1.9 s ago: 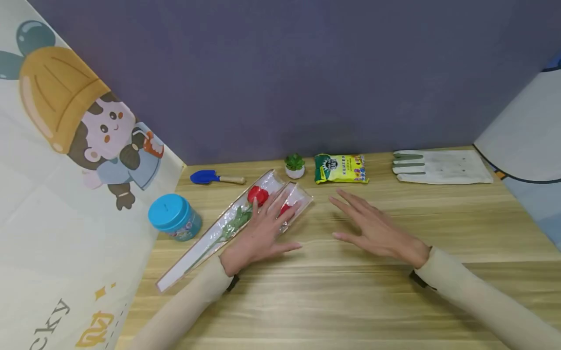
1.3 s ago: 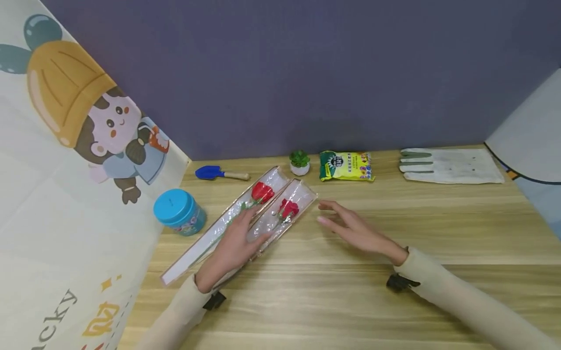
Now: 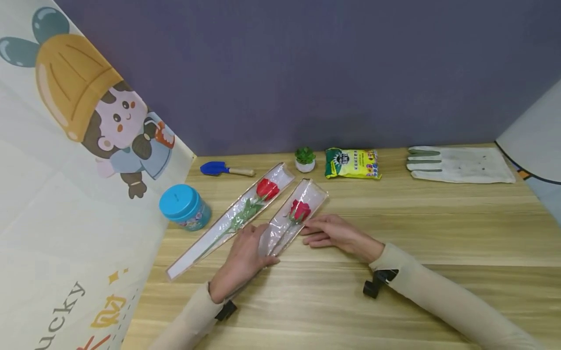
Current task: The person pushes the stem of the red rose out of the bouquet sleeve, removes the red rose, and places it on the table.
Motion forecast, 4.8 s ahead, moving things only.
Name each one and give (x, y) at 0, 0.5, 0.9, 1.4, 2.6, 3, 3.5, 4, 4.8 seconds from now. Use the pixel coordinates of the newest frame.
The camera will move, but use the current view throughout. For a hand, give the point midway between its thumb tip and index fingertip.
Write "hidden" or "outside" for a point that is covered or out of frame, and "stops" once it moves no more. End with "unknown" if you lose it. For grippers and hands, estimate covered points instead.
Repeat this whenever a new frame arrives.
red rose with bare stem: (280, 238) (281, 238) (287, 234) (301, 229) (339, 195) (347, 184) (347, 185) (350, 187) (347, 181)
clear pinkish bouquet sleeve: (273, 240) (274, 239) (280, 236) (296, 228) (335, 192) (342, 184) (341, 185) stops
left hand: (275, 245) (276, 245) (284, 234) (297, 223) (320, 244) (326, 250) (324, 250) (324, 247) (323, 243)
right hand: (307, 227) (305, 228) (312, 223) (323, 210) (353, 171) (361, 159) (358, 158) (358, 165) (354, 174)

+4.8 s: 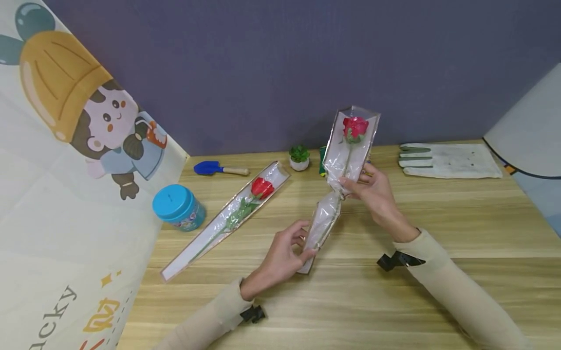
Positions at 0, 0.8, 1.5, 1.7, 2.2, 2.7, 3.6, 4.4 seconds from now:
red rose with bare stem: (343, 179) (349, 174) (353, 170) (354, 171) (351, 172) (348, 166) (346, 152) (366, 140)
clear pinkish bouquet sleeve: (337, 187) (339, 186) (342, 183) (342, 183) (339, 186) (338, 188) (332, 187) (347, 179)
left hand: (319, 241) (324, 254) (324, 240) (324, 240) (323, 241) (323, 237) (321, 228) (327, 234)
right hand: (348, 172) (353, 161) (356, 159) (356, 160) (353, 166) (349, 172) (342, 183) (360, 164)

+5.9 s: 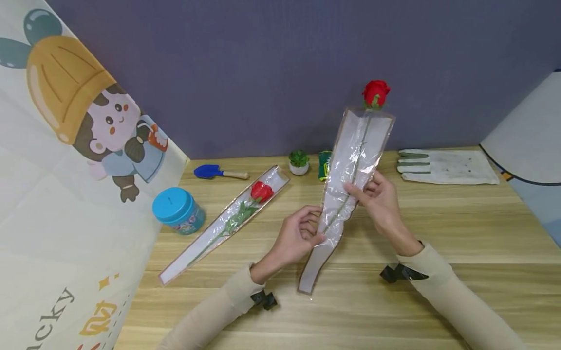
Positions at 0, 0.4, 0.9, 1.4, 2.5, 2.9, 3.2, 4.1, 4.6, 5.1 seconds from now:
red rose with bare stem: (359, 155) (355, 153) (353, 152) (365, 149) (356, 154) (368, 169) (375, 186) (388, 190) (421, 164) (485, 155)
clear pinkish bouquet sleeve: (342, 193) (337, 193) (333, 195) (337, 196) (328, 207) (333, 214) (331, 221) (323, 232) (305, 235) (283, 243)
left hand: (328, 227) (326, 224) (324, 224) (327, 230) (328, 225) (325, 236) (323, 243) (309, 250) (292, 250) (276, 248)
right hand: (353, 178) (346, 186) (340, 193) (347, 187) (341, 194) (373, 182) (401, 163) (416, 162) (459, 138) (534, 115)

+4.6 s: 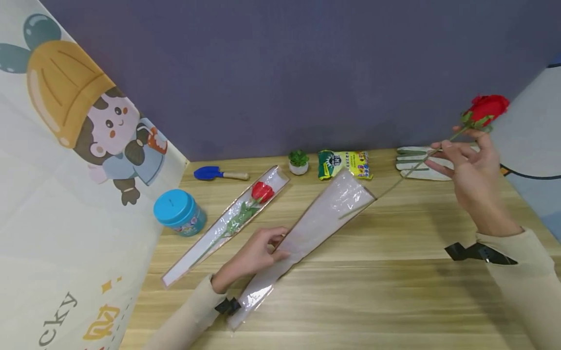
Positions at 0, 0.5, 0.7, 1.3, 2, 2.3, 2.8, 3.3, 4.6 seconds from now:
red rose with bare stem: (421, 161) (482, 151) (490, 159) (448, 204) (413, 232) (410, 242) (408, 245) (406, 241) (406, 241)
clear pinkish bouquet sleeve: (307, 233) (285, 242) (281, 242) (280, 241) (277, 241) (275, 241) (274, 241) (270, 244) (270, 244)
left hand: (295, 249) (278, 248) (276, 244) (273, 241) (271, 239) (269, 239) (267, 241) (256, 231) (234, 213)
right hand: (457, 135) (529, 111) (526, 122) (456, 167) (409, 199) (402, 206) (398, 209) (394, 201) (269, 209)

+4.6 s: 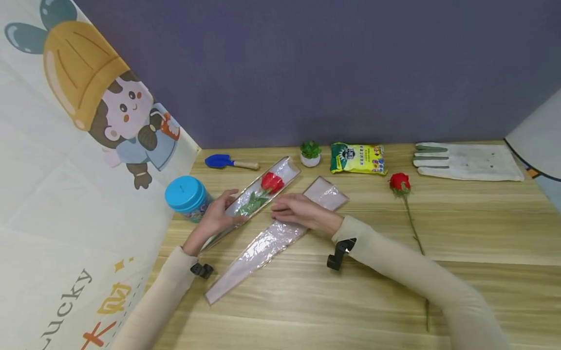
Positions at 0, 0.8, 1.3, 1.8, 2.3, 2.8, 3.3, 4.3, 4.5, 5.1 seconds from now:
red rose with leafy stem: (251, 205) (251, 209) (267, 206) (297, 204) (328, 185) (346, 178) (353, 180) (353, 178) (353, 177) (349, 174)
clear white bouquet sleeve: (241, 209) (242, 213) (259, 213) (291, 208) (324, 184) (343, 173) (349, 177) (347, 183) (346, 184) (342, 185)
left hand: (243, 204) (240, 200) (255, 199) (285, 196) (314, 221) (325, 231) (329, 232) (330, 230) stops
right hand: (278, 202) (273, 199) (279, 186) (305, 175) (341, 155) (361, 144) (367, 148) (358, 164) (356, 166) (351, 171)

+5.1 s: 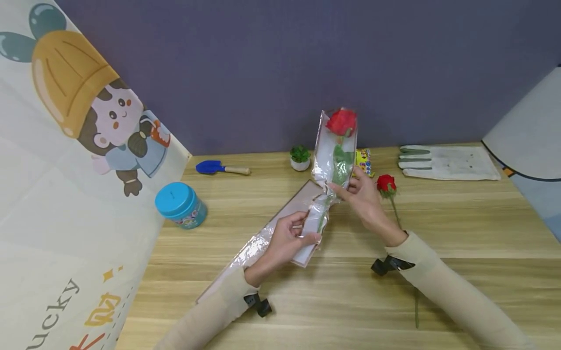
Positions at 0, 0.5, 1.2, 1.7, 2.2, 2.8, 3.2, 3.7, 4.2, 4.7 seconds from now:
red rose with leafy stem: (336, 175) (346, 169) (351, 162) (347, 165) (346, 167) (346, 168) (346, 168) (346, 166) (340, 165) (340, 162)
clear white bouquet sleeve: (328, 186) (338, 188) (339, 183) (338, 186) (336, 188) (336, 189) (336, 189) (335, 189) (329, 192) (326, 193)
left hand: (321, 229) (328, 240) (328, 216) (329, 209) (332, 211) (332, 210) (332, 210) (331, 212) (326, 211) (324, 210)
right hand: (339, 173) (349, 166) (351, 161) (348, 163) (346, 164) (346, 166) (347, 166) (344, 170) (336, 183) (334, 188)

